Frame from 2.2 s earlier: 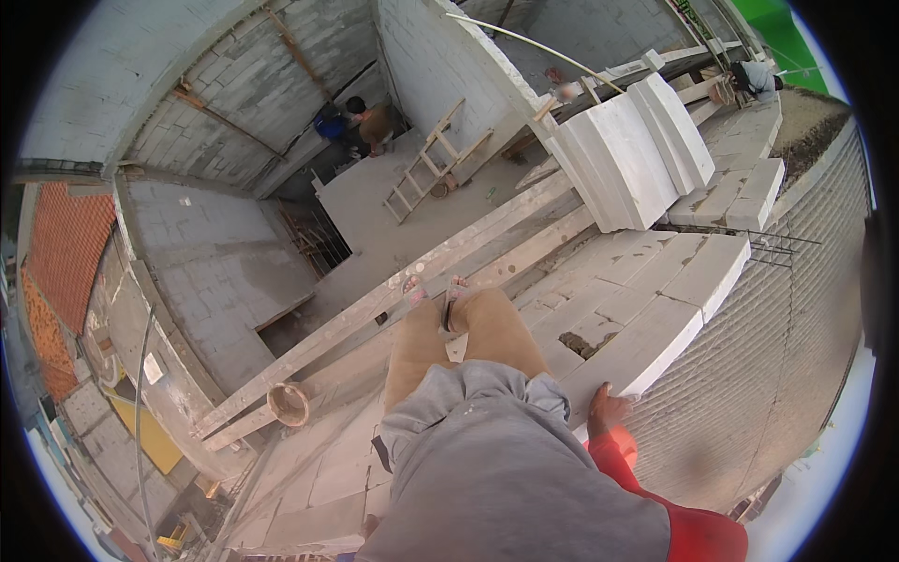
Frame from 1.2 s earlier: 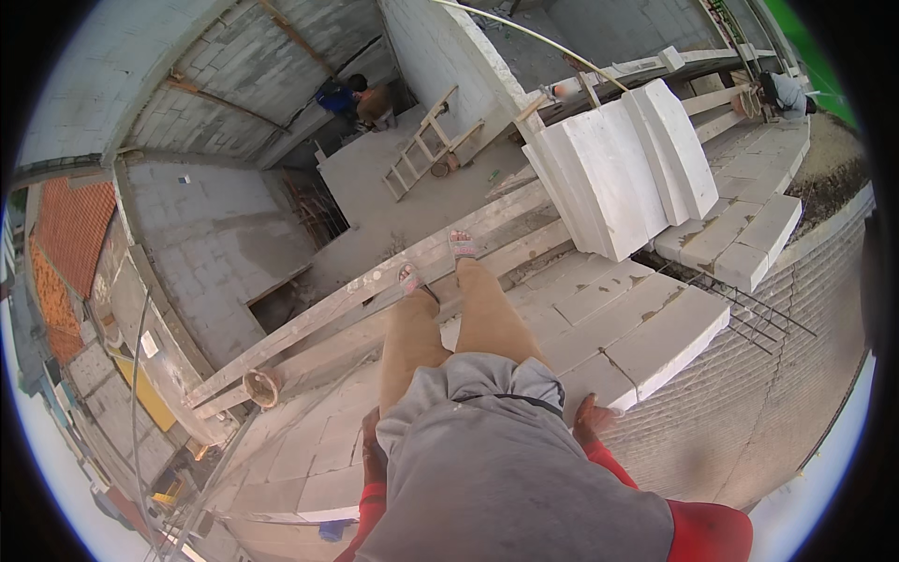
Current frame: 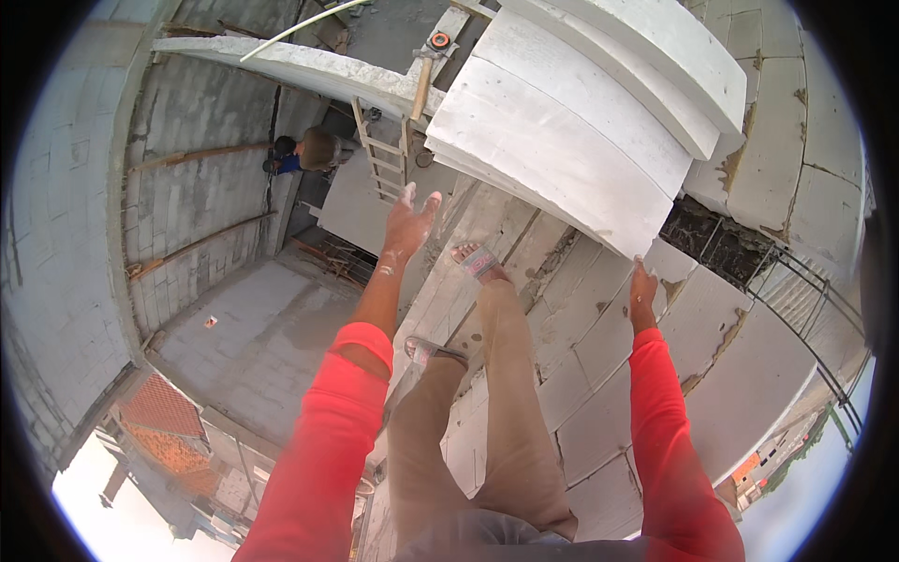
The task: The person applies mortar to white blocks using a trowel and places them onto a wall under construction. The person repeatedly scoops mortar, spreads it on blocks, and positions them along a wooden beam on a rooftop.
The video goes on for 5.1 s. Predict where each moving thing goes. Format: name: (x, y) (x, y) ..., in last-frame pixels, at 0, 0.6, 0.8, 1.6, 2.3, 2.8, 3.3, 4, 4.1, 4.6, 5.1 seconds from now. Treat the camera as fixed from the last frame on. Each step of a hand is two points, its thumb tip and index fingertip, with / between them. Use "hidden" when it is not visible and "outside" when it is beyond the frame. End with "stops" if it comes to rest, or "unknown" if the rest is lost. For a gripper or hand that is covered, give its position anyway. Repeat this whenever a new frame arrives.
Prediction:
white concrete block: (548, 171) (539, 177) (549, 151) (559, 141) (444, 277) (359, 406) (324, 455) (310, 459) (304, 466) (297, 510) (314, 550)
left hand: (438, 197)/(409, 188) (439, 128)/(414, 134) (462, 91)/(420, 99) (437, 539)/(435, 542) (464, 558)/outside outside outside outside outside outside outside
right hand: (635, 257)/(640, 266) (674, 251)/(671, 264) (659, 194)/(687, 187) (598, 173)/(602, 133) (528, 329)/(487, 273) (403, 475)/(346, 454) (361, 516)/(313, 498) (320, 507)/(288, 490) (313, 512)/(283, 496) (297, 542)/(278, 532) outside

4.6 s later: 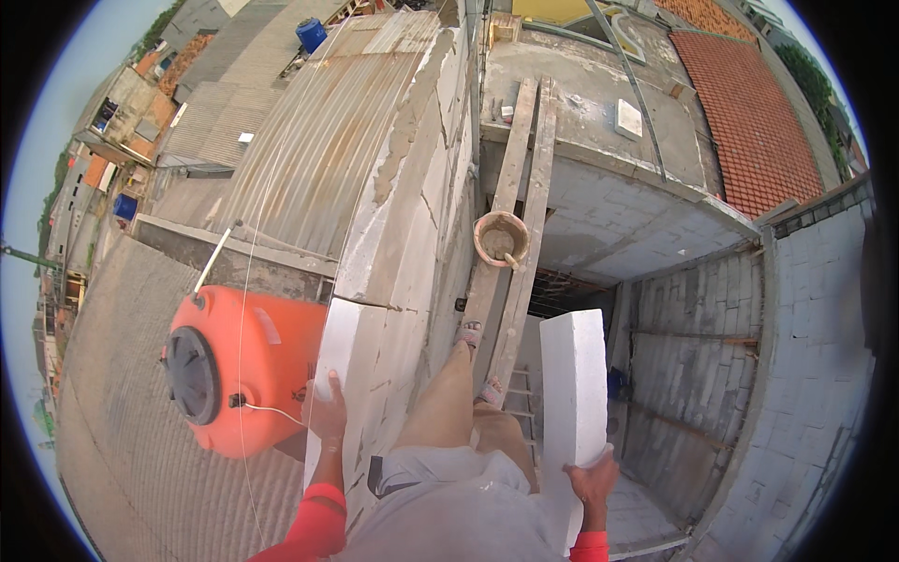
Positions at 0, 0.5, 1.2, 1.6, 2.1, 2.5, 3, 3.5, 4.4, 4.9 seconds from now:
white concrete block: (573, 414) (570, 311) (443, 172) (328, 178) (262, 158) (347, 135) (378, 107) (395, 81) (398, 75) (405, 76)
left hand: (334, 374)/(313, 382) (343, 381)/(318, 376) (345, 156)/(362, 164) (262, 174)/(259, 189) (247, 141)/(229, 139) (349, 121)/(318, 116) (393, 97)/(352, 95) (412, 65)/(376, 66) (424, 49)/(393, 48) (427, 45)/(392, 42)
right hand: (567, 468)/(597, 453) (581, 358)/(606, 340) (503, 155)/(489, 157) (378, 163)/(357, 176) (440, 201)/(427, 206) (587, 387)/(584, 390) (554, 483)/(555, 486) (548, 492)/(546, 494) (566, 484)/(563, 490) (565, 472)/(561, 475)

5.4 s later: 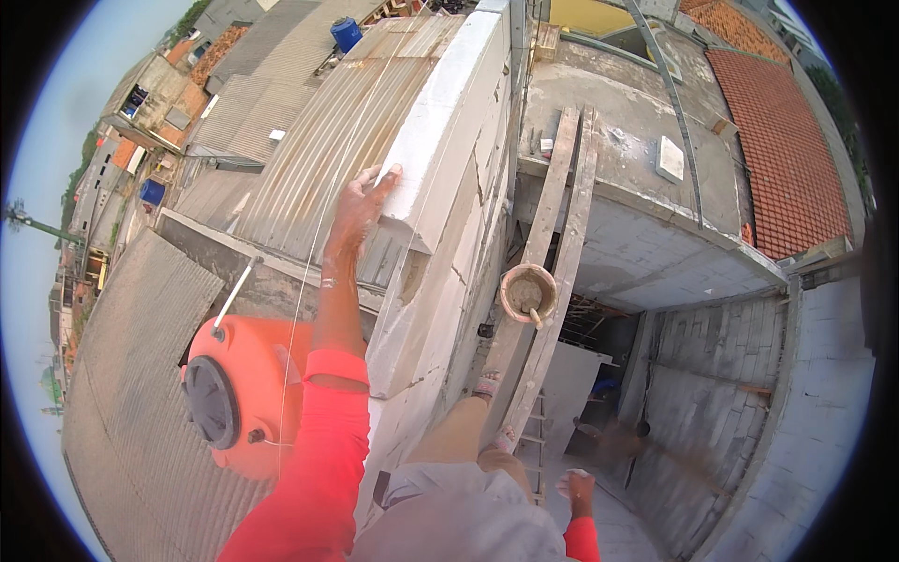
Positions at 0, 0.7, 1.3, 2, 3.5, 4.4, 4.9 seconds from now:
white concrete block: (441, 124) (442, 125) (429, 145) (415, 146) (427, 132) stops
white string line: (326, 190) (326, 190) (326, 190) (374, 178) (388, 98) (410, 275) (406, 283)
left hand: (401, 170)/(377, 171) (419, 172)/(387, 175) (422, 169)/(398, 171) (426, 169)/(406, 167) (420, 172)/(411, 174) (422, 172)/(387, 173) (420, 174)/(388, 177)
right hand: (570, 472)/(565, 472) (571, 395)/(567, 395) (508, 242)/(500, 243) (374, 79)/(388, 98) (386, 62)/(407, 81) (408, 311)/(406, 303) (411, 308)/(406, 301)

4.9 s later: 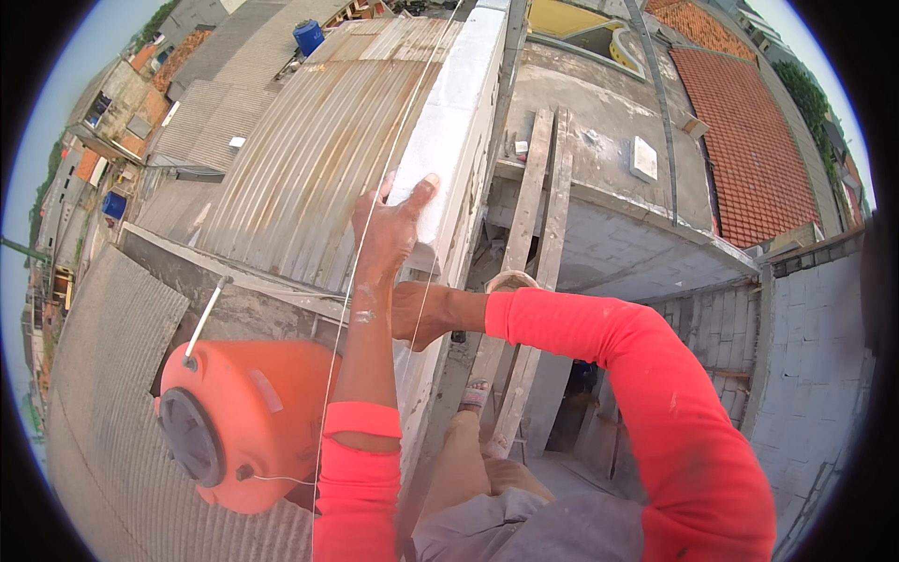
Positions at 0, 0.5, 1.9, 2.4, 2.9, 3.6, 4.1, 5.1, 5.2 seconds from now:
pink mortar bucket: (511, 285) (511, 285) (511, 285) (511, 285) (511, 285) (511, 300) (514, 302) (479, 442) (479, 444)
trowel with wooden handle: (517, 321) (517, 321) (517, 321) (517, 321) (517, 321) (517, 321) (509, 369) (490, 456) (490, 457)
white string line: (420, 312) (409, 296) stops
left hand: (432, 185)/(386, 187) (436, 178)/(402, 182) (518, 394)/(512, 369) (447, 339)/(448, 331) (341, 444)/(332, 442) (339, 463)/(326, 469) (328, 447)/(338, 462) (337, 442)/(321, 424) (346, 448)/(329, 426)
right hand: (413, 333)/(406, 325) (454, 392)/(469, 389) (585, 457)/(589, 462) (583, 458)/(587, 462) (535, 435)/(542, 439) (492, 319)/(509, 302) (511, 317)/(509, 307) (475, 453)/(474, 458) (475, 454)/(474, 459)

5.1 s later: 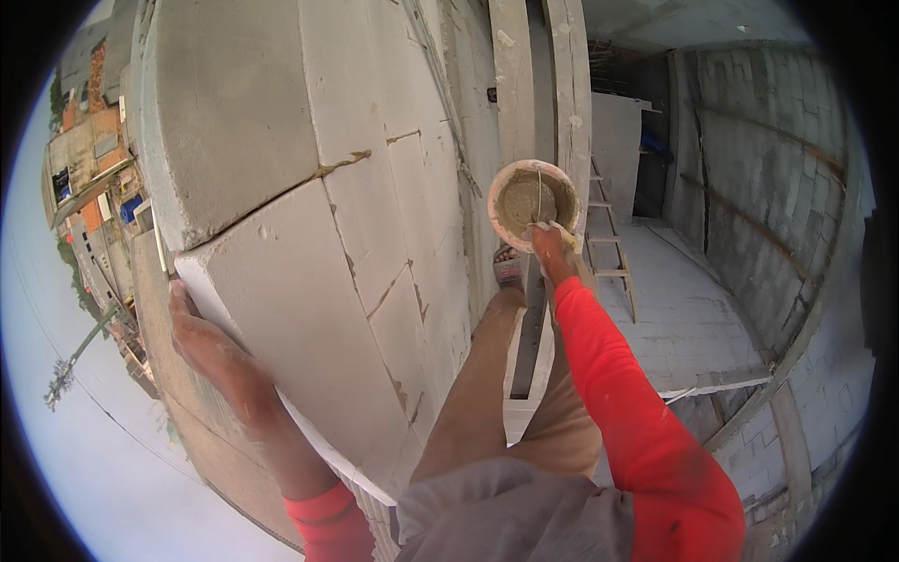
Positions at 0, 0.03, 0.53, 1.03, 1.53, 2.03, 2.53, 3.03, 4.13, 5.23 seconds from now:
pink mortar bucket: (532, 207) (533, 209) (535, 222) (540, 224) (541, 221) (533, 254) (520, 315) (505, 322) (474, 362) (474, 367)
trowel with wooden handle: (549, 225) (549, 226) (553, 240) (560, 242) (552, 243) (575, 266) (540, 342) (544, 411) (195, 290) (191, 218)
left hand: (170, 298)/(180, 273) (173, 305)/(177, 273) (185, 280)/(193, 262) (265, 375)/(250, 313) (515, 240)/(509, 238) (525, 268)/(510, 275) (493, 337)/(489, 341) (460, 366)/(469, 349) (449, 406)/(458, 394) (452, 409)/(458, 397)
right hand: (532, 225)/(535, 232) (533, 227)/(536, 234) (532, 250)/(538, 254) (569, 261)/(582, 253) (556, 259)/(563, 250) (587, 277)/(587, 266) (557, 342)/(565, 329) (577, 395)/(587, 372) (184, 306)/(194, 326) (156, 305)/(241, 308)

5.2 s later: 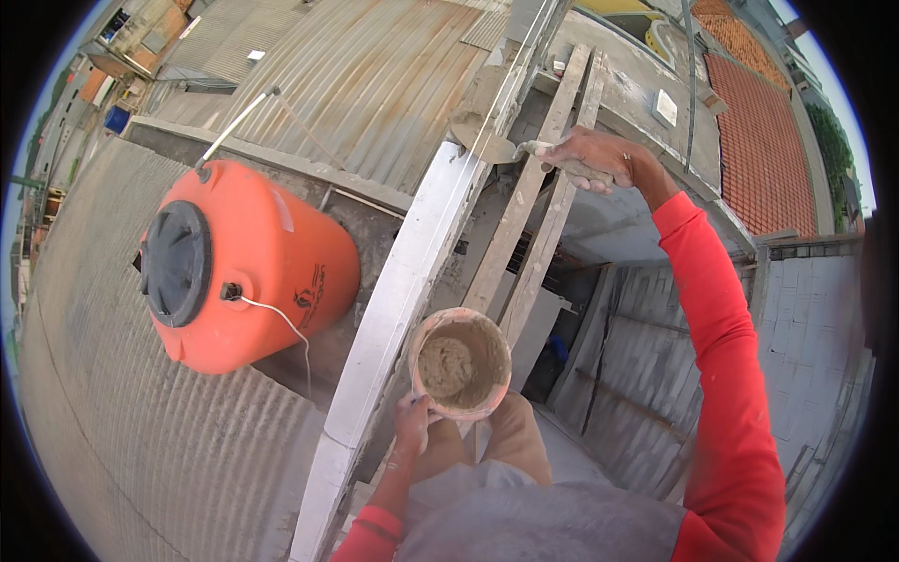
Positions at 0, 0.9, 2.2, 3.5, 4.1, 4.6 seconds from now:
pink mortar bucket: (459, 364) (460, 365) (459, 368) (458, 374) (467, 369) (486, 349)
trowel with wooden handle: (517, 148) (549, 74) (554, 123) (483, 280) (520, 350) (512, 387)
left hand: (427, 397)/(434, 390) (428, 398)/(435, 392) (427, 399)/(434, 393) (430, 400)/(435, 399) (437, 396)/(439, 391) (461, 375)/(454, 378)
right hand: (540, 152)/(563, 176) (559, 88)/(584, 94) (564, 142)/(568, 160) (487, 318)/(494, 279) (530, 379)/(539, 380) (534, 400)/(537, 397)

